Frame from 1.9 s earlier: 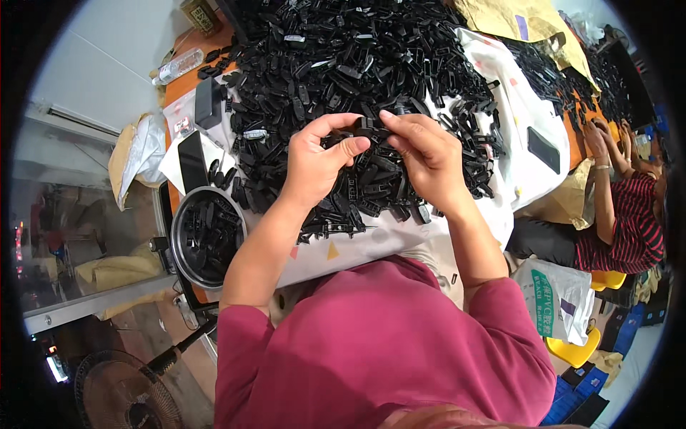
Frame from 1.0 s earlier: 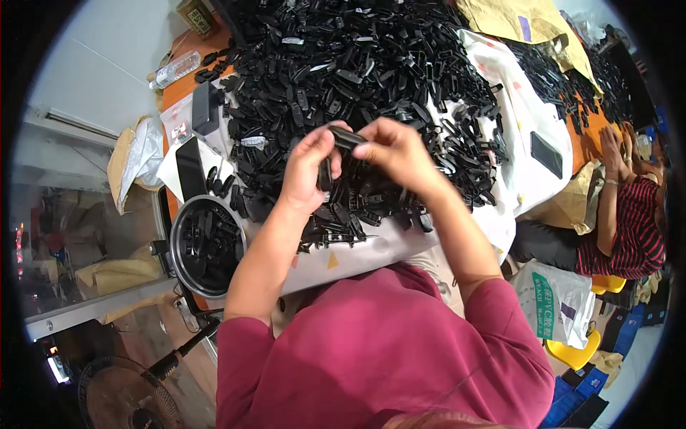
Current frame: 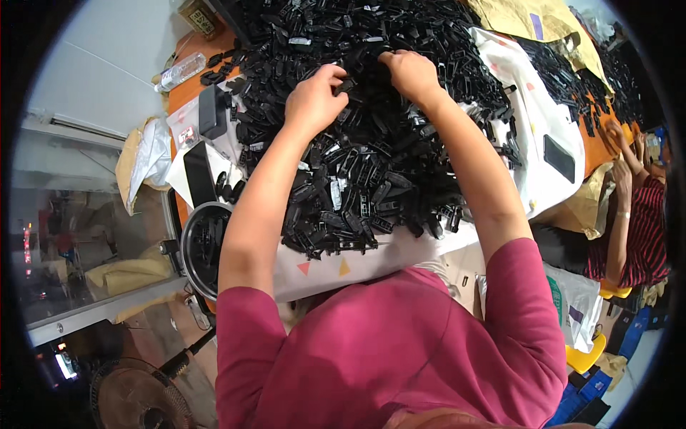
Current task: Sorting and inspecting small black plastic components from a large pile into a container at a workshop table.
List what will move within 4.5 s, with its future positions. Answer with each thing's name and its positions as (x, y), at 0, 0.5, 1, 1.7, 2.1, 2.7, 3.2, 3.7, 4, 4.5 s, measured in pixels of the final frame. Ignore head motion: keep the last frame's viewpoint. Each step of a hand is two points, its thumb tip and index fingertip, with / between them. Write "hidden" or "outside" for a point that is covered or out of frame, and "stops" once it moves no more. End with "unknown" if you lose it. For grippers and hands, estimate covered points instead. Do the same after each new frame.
black plastic clip: (344, 85) (375, 124) (376, 137) (376, 143) (353, 168) hidden hidden hidden hidden hidden
black plastic clip: hidden hidden hidden hidden hidden hidden (341, 118) (377, 147) (379, 155) (377, 160)
left hand: (344, 94)/(340, 80) (369, 127)/(368, 113) (377, 153)/(366, 128) (385, 151)/(377, 120) (332, 167)/(341, 151) (262, 177)/(250, 165) (348, 124)/(337, 112) (379, 161)/(369, 132) (383, 171)/(368, 143) (361, 147)/(366, 130)
right hand: (392, 68)/(382, 59) (388, 116)/(384, 101) (402, 148)/(393, 119) (404, 161)/(400, 135) (379, 174)/(376, 149) (408, 82)/(407, 74) (406, 110)/(399, 101) (404, 131)/(397, 132) (393, 144)/(402, 155) (386, 158)/(384, 159)

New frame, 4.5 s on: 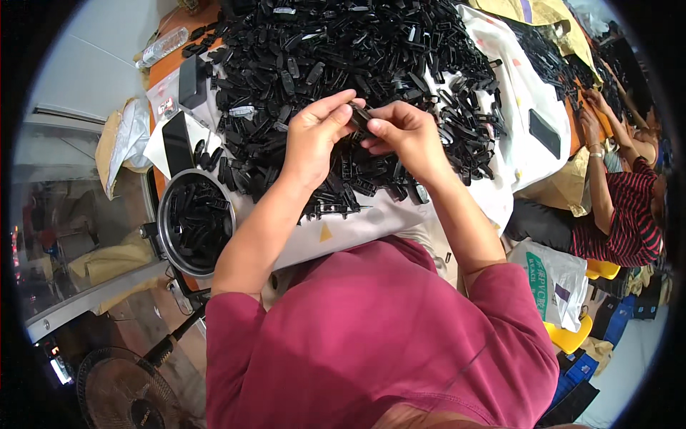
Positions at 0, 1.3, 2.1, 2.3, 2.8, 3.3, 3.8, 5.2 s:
black plastic clip: hidden (344, 84) (365, 91) (365, 94) (378, 100) (282, 95) hidden (336, 155)
black plastic clip: hidden hidden hidden hidden hidden hidden (336, 69) (359, 112)
left hand: (344, 105)/(350, 91) (346, 91)/(345, 80) (363, 105)/(357, 81) (365, 108)/(358, 83) (368, 102)/(364, 83) (282, 73)/(285, 73) (334, 74)/(332, 65) (340, 104)/(352, 94)
right hand: (370, 117)/(368, 118) (402, 63)/(396, 61) (396, 91)/(387, 72) (395, 106)/(385, 81) (379, 114)/(382, 88) (386, 57)/(387, 46) (385, 55)/(382, 36) (374, 123)/(372, 112)

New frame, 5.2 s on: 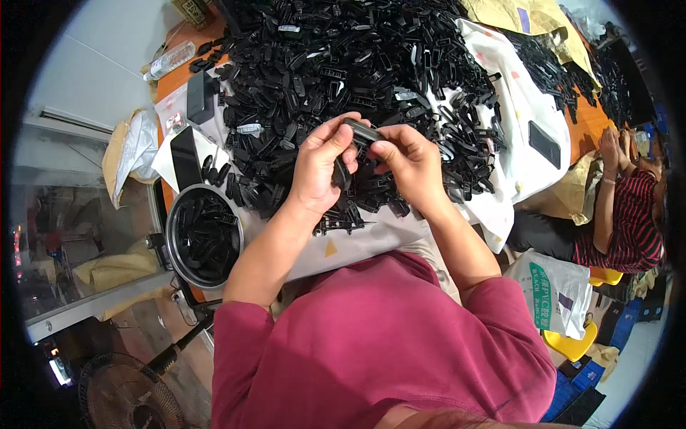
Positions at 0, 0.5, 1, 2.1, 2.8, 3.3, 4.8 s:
black plastic clip: (362, 132) (305, 86) hidden hidden hidden hidden hidden
black plastic clip: hidden hidden (336, 92) (326, 100) (344, 115) hidden hidden
left hand: (344, 125)/(355, 114) (321, 87)/(312, 86) (338, 101)/(333, 94) (325, 110)/(319, 94) (344, 117)/(339, 101) (249, 168)/(247, 159) (334, 121)/(333, 99)
right hand: (377, 142)/(375, 131) (361, 95)/(370, 89) (388, 87)/(386, 76) (342, 104)/(332, 89) (366, 122)/(352, 100) (330, 120)/(332, 107) (366, 98)/(351, 92)

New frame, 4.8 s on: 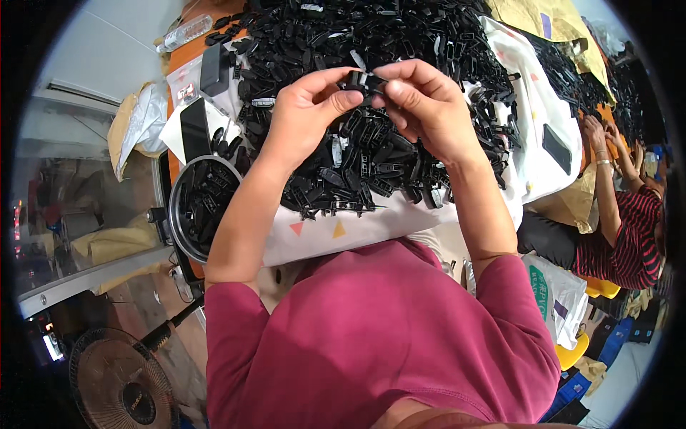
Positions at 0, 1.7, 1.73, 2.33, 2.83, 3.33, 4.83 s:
black plastic clip: hidden hidden hidden hidden hidden (371, 100) (291, 99)
left hand: (358, 97)/(358, 76) (323, 80)/(320, 65) (322, 85)/(319, 69) (355, 100)/(351, 78) (363, 103)/(357, 80) (373, 107)/(366, 90) (297, 74)/(291, 69)
right hand: (395, 77)/(378, 70) (375, 45)/(380, 32) (378, 46)/(383, 34) (380, 93)/(375, 71) (393, 103)/(386, 78) (393, 118)/(388, 95) (348, 74)/(342, 72)

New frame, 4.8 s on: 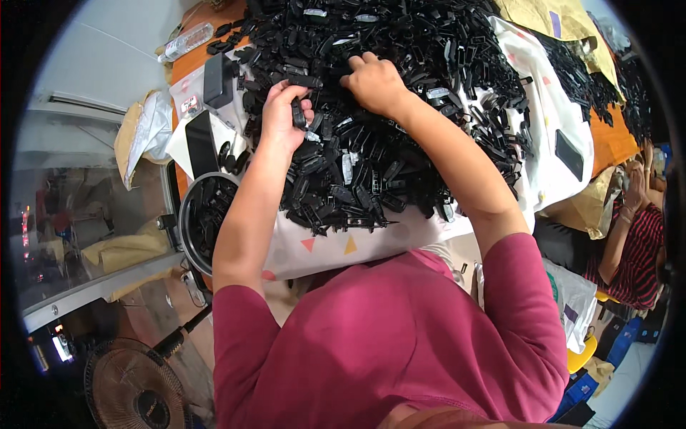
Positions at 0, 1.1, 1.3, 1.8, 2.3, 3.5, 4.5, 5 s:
black plastic clip: (298, 113) (348, 136) (350, 139) hidden hidden hidden hidden hidden
black plastic clip: hidden (364, 89) (367, 88) (387, 105) (400, 111) (399, 119) hidden hidden
black plastic clip lever: hidden (390, 82) (406, 79) (447, 80) (417, 105) hidden hidden hidden
black plastic clip: hidden hidden hidden hidden hidden hidden (308, 68) (373, 85)
left hand: (303, 86)/(296, 81) (359, 88)/(362, 79) (365, 95)/(365, 83) (393, 116)/(388, 95) (397, 126)/(391, 101) (382, 110)/(397, 102) (316, 75)/(308, 64) (375, 90)/(370, 77)
right hand: (355, 84)/(349, 81) (382, 90)/(377, 70) (401, 89)/(397, 67) (447, 82)/(445, 68) (426, 91)/(422, 95) (401, 129)/(403, 128) (373, 53)/(370, 45) (396, 86)/(399, 73)

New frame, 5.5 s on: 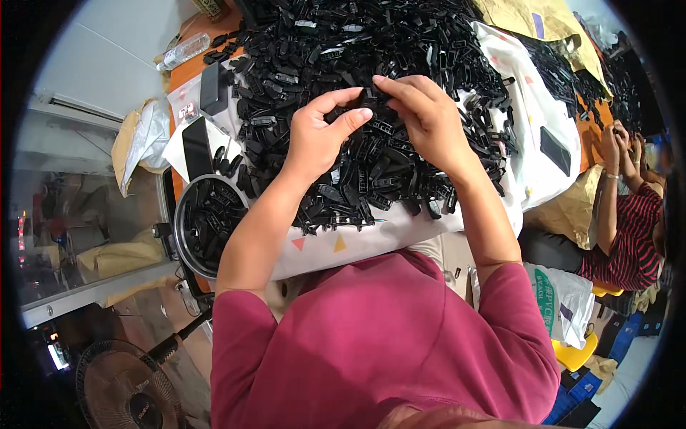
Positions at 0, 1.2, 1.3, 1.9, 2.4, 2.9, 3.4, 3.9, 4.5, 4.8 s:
black plastic clip: (371, 99) (347, 144) (248, 176) hidden hidden hidden hidden hidden hidden hidden
black plastic clip: hidden hidden hidden hidden (416, 108) (406, 103) (384, 106) (380, 121) (360, 134) hidden
left hand: (367, 112)/(363, 92) (319, 146)/(324, 135) (265, 172)/(264, 161) (281, 143)/(268, 129) (300, 109)/(301, 95) (332, 92)/(318, 84) (367, 117)/(363, 92) (367, 133)/(370, 108) (337, 126)/(347, 124) (273, 93)/(271, 88)
right hand: (397, 103)/(380, 81) (386, 137)/(381, 116) (405, 112)/(401, 100) (354, 102)/(359, 90) (415, 108)/(416, 94) (410, 111)/(402, 99) (414, 99)/(405, 101) (398, 114)/(396, 122) (360, 143)/(363, 142) (401, 59)/(412, 57)

